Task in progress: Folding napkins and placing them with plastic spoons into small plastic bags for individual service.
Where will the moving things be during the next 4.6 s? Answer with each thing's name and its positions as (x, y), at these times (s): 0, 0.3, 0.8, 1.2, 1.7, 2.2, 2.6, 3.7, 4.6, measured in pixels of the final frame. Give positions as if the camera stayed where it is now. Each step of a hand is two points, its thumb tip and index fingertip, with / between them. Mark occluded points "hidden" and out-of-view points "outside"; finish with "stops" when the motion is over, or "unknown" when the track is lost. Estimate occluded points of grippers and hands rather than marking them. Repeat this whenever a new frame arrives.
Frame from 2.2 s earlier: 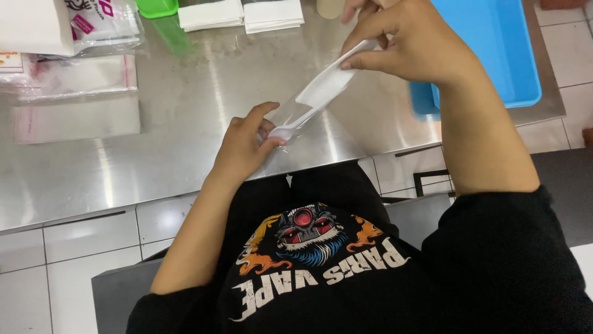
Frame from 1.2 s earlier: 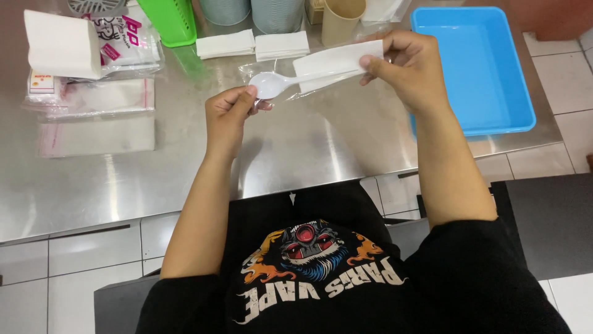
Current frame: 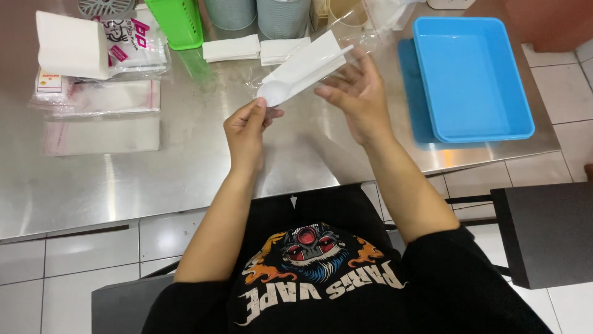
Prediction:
clear plastic bag with white spoon: (310, 67) (308, 77) (282, 114) (285, 120) (289, 124) stops
folded white napkin: (306, 67) (307, 76) (283, 115) (284, 121) (285, 127) stops
left hand: (263, 100)/(271, 105) (280, 116)/(279, 106) (274, 130)/(269, 117) (275, 135)/(266, 119) (261, 125)/(257, 116) (259, 122)/(254, 109) (259, 122)/(257, 107) (327, 44)/(332, 43) (311, 34)/(320, 33)
right hand: (320, 87)/(350, 43) (286, 101)/(294, 86) (286, 132)/(291, 109) (289, 135)/(296, 110) (316, 120)/(321, 109) (329, 106)/(332, 98) (329, 44)/(363, 19) (333, 36)/(349, 12) (333, 33)/(354, 9)

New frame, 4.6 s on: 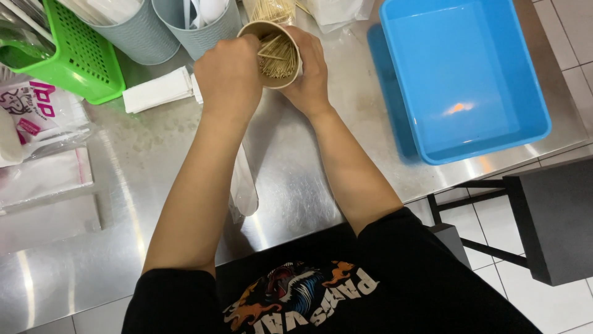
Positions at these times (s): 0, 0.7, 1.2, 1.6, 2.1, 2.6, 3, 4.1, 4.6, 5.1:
clear plastic bag with white spoon: (244, 181) (244, 181) (244, 181) (244, 181) (244, 181) (244, 181) (232, 172) (231, 184) (229, 175) (228, 174)
folded white napkin: (244, 176) (244, 176) (244, 176) (244, 176) (244, 176) (244, 176) (240, 168) (237, 177) (234, 171) (234, 169)
brown paper cup of toothpicks: (271, 56) (271, 55) (273, 37) (285, 31) (260, 93) stops
wooden toothpick: hidden hidden (264, 36) (221, 69) (186, 153) (285, 183) (299, 187) (219, 230) (217, 221) (222, 211)
left hand: (237, 70)/(248, 66) (240, 63)/(242, 58) (251, 59)/(258, 61) (221, 96)/(233, 99) (183, 176)/(197, 170) (230, 230)/(192, 191) (240, 226)/(205, 191) (227, 213)/(207, 198) (227, 218)/(204, 202) (227, 222)/(204, 204)
right hand: (262, 68)/(280, 34) (261, 70)/(281, 33) (260, 66)/(290, 25) (266, 65)/(297, 29) (191, 163)/(184, 144) (283, 177)/(282, 176) (299, 182)/(299, 181) (222, 224)/(221, 220) (216, 205)/(225, 205) (221, 193)/(222, 196)

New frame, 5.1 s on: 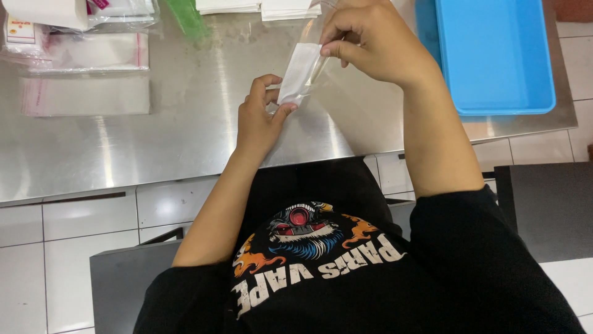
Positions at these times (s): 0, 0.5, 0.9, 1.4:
clear plastic bag with white spoon: (304, 63) (305, 64) (288, 55) (288, 57)
folded white napkin: (299, 71) (301, 67) (286, 52) (287, 54)
wooden toothpick: (317, 69) (319, 63) (304, 92) (302, 99)
left hand: (295, 105)/(279, 83) (291, 95)/(294, 90) (279, 83)/(282, 93) (291, 87)/(285, 80)
right hand: (322, 49)/(324, 51) (321, 35)/(321, 35) (313, 63)/outside (298, 98)/(303, 67)

